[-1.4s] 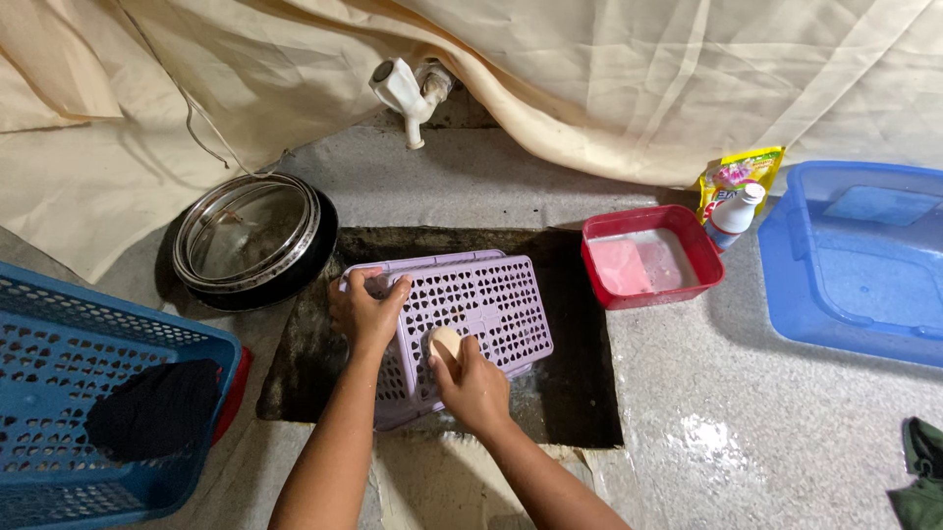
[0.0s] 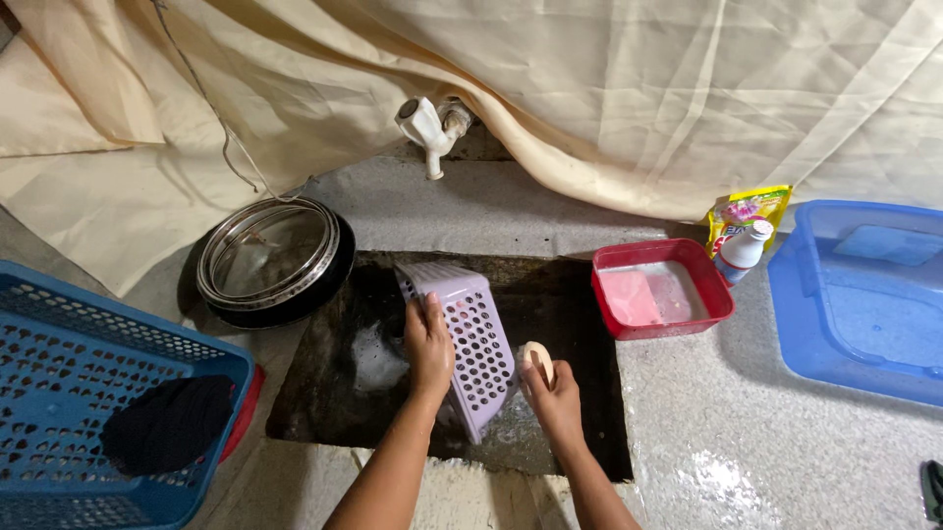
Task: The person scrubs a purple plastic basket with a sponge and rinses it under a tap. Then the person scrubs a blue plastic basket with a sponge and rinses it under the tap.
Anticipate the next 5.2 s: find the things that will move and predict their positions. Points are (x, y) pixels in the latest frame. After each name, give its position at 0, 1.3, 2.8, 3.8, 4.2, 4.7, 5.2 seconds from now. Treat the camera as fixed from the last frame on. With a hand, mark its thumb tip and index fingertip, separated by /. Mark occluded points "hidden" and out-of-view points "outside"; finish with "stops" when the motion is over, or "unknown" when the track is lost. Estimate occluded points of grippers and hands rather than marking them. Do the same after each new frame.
purple perforated plastic basket: (463, 346) (449, 332) (433, 313) (415, 302) (416, 303) (448, 322) (447, 317)
beige oval scrub brush: (535, 364) (488, 317) (449, 358) (430, 306) (432, 318) (536, 355) (499, 340)
left hand: (432, 295)/(441, 305) (423, 309)/(446, 333) (385, 306)/(417, 301) (408, 325)/(433, 317) (404, 314)/(439, 316) (394, 291)/(426, 296) (459, 307)/(464, 306)
right hand: (527, 361)/(535, 367) (476, 332)/(499, 308) (444, 375)/(463, 344) (430, 322)/(448, 285) (431, 336)/(452, 298) (529, 355)/(534, 341) (493, 347)/(504, 326)

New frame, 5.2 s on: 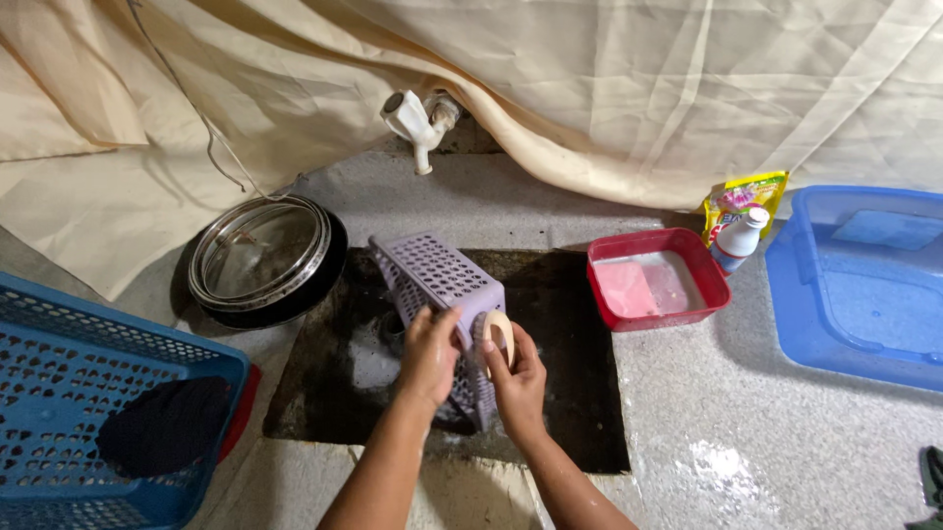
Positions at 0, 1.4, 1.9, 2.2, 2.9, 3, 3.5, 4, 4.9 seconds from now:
purple perforated plastic basket: (442, 317) (425, 335) (429, 336) (439, 338) (442, 339) (440, 340) (436, 342) (438, 344) (403, 348)
beige oval scrub brush: (495, 339) (528, 336) (520, 350) (532, 331) (538, 344) (539, 355) (528, 331) (540, 351) (476, 334)
left hand: (454, 307)/(460, 305) (423, 298)/(447, 276) (440, 302)/(465, 287) (458, 305)/(483, 290) (460, 306)/(484, 288) (460, 308)/(486, 290) (457, 310)/(480, 289) (465, 307)/(481, 288) (384, 345)/(381, 304)
right hand: (489, 346)/(500, 324) (504, 346)/(539, 321) (504, 364)/(523, 336) (516, 349)/(533, 322) (521, 360)/(541, 331) (521, 365)/(539, 337) (512, 348)/(530, 307) (521, 364)/(542, 333) (479, 366)/(479, 315)

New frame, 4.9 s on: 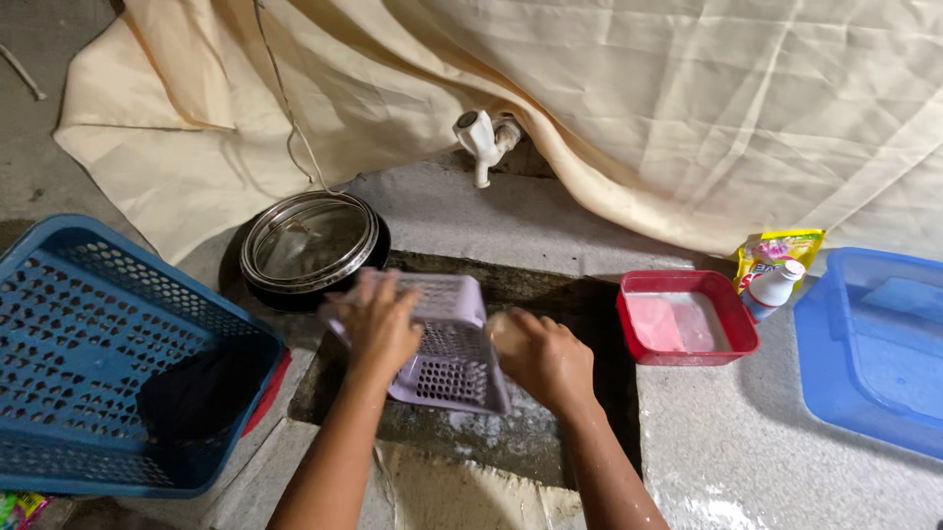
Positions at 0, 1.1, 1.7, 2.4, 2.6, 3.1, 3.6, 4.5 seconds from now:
purple perforated plastic basket: (430, 339) (443, 313) (452, 334) (442, 329) stops
beige oval scrub brush: (505, 331) (567, 338) (529, 327) (547, 325) (531, 325) (522, 320) (526, 321) (543, 323)
left hand: (412, 333)/(415, 294) (405, 288)/(407, 264) (456, 313)/(481, 295) (429, 312)/(451, 296) (436, 315)/(461, 300) (447, 324)/(469, 304) (456, 322)/(478, 283) (449, 317)/(429, 255)
right hand: (505, 362)/(510, 314) (555, 353)/(578, 324) (517, 348)/(538, 309) (529, 342)/(551, 307) (522, 342)/(541, 308) (512, 339)/(531, 299) (508, 342)/(532, 300) (532, 341)/(551, 303)

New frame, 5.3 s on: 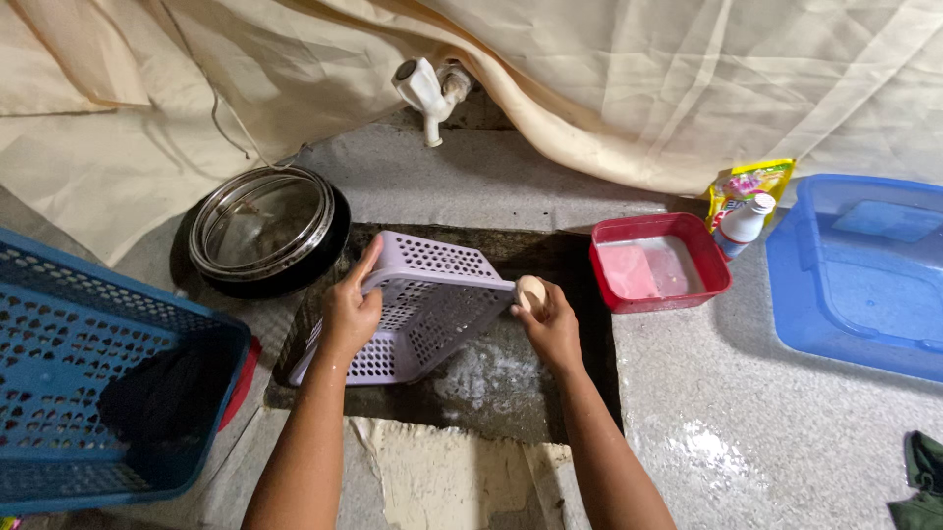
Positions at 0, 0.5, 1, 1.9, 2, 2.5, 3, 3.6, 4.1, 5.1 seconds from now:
purple perforated plastic basket: (410, 309) (413, 309) (423, 308) (421, 313) (424, 314) (437, 327) (436, 328) (441, 326) (455, 311) (441, 309)
beige oval scrub brush: (530, 296) (522, 289) (519, 278) (502, 277) (517, 270) (538, 296) (529, 296) (484, 301) (435, 314) (498, 285)
left hand: (368, 295)/(372, 241) (378, 288)/(404, 256) (407, 318)/(427, 269) (407, 329)/(429, 286) (412, 334)/(433, 290) (437, 331)/(462, 299) (355, 358)/(342, 329) (355, 369)/(371, 330) (382, 343)/(366, 299) (401, 314)/(395, 268)
right hand: (515, 313)/(536, 288) (505, 305)/(526, 271) (506, 296)/(525, 256) (502, 300)/(501, 258) (512, 293)/(516, 251) (542, 316)/(544, 278) (541, 310)/(538, 277) (494, 311)/(493, 286) (443, 338)/(437, 305) (490, 304)/(501, 265)

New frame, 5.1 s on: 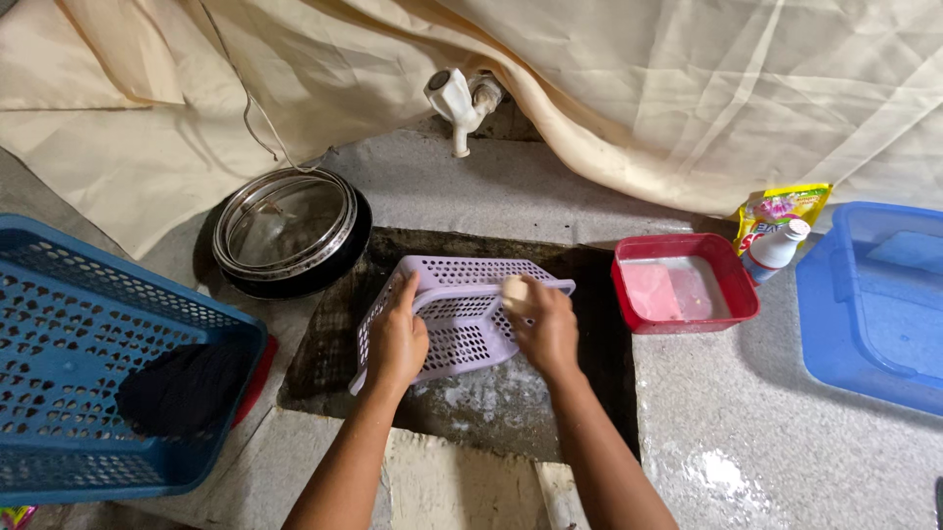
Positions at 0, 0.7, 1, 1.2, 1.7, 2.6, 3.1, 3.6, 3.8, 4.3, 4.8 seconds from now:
purple perforated plastic basket: (457, 317) (466, 311) (461, 314) (455, 317) (425, 332) (460, 300) (454, 306) (454, 304) (450, 302) (466, 308) (481, 303)
beige oval scrub brush: (516, 294) (571, 301) (493, 297) (470, 305) (555, 312) (556, 312) (553, 319) (546, 296) (549, 312) (559, 289) (532, 284)
left hand: (416, 320)/(412, 273) (395, 319)/(398, 271) (397, 315)/(401, 269) (371, 327)/(379, 282) (335, 342)/(339, 304) (374, 309)/(369, 290) (371, 317)/(372, 269) (377, 310)/(380, 267) (369, 315)/(373, 270) (393, 326)/(397, 275) (416, 326)/(415, 271)
right hand: (506, 313)/(519, 274) (555, 314)/(576, 288) (485, 317)/(500, 281) (470, 329)/(480, 293) (539, 326)/(566, 307) (566, 308)/(548, 294) (542, 329)/(545, 306) (525, 313)/(547, 277) (527, 319)/(547, 290) (538, 304)/(566, 257) (540, 305)/(529, 263)

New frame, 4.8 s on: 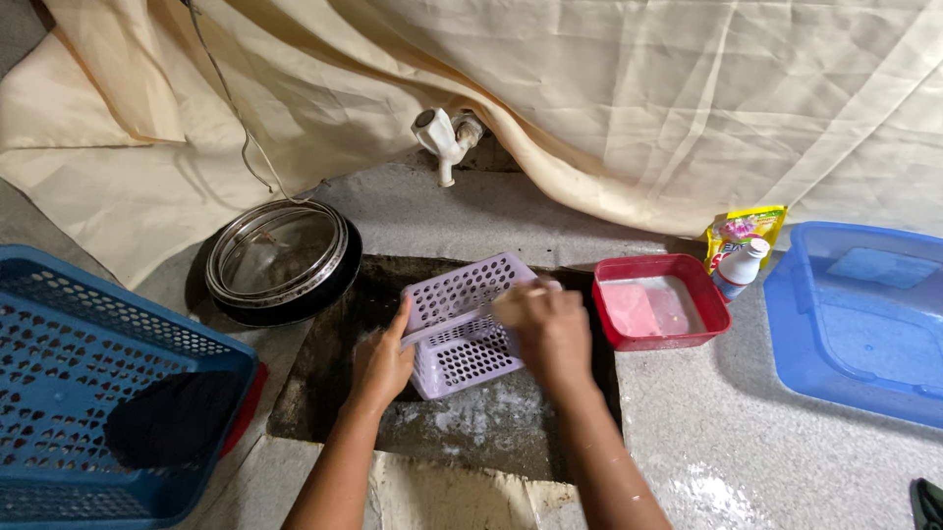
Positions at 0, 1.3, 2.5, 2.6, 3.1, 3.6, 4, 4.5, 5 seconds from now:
purple perforated plastic basket: (469, 324) (464, 317) (455, 346) (452, 345) (458, 345) (459, 343) (457, 349) (445, 330) (448, 323)
beige oval scrub brush: (516, 303) (470, 311) (481, 291) (507, 294) (493, 303) (481, 286) (483, 286) (540, 331) (533, 334)
left hand: (406, 348)/(405, 294) (416, 349)/(408, 310) (431, 329)/(427, 290) (425, 327)/(421, 294) (438, 338)/(442, 286) (439, 343)/(446, 289) (437, 348)/(442, 294) (382, 328)/(372, 297) (379, 335)/(327, 276)
right hand: (524, 323)/(512, 284) (481, 323)/(475, 286) (482, 316)/(492, 272) (498, 315)/(517, 272) (486, 329)/(503, 283) (485, 311)/(492, 267) (483, 311)/(491, 267) (534, 325)/(542, 316) (522, 341)/(545, 316)

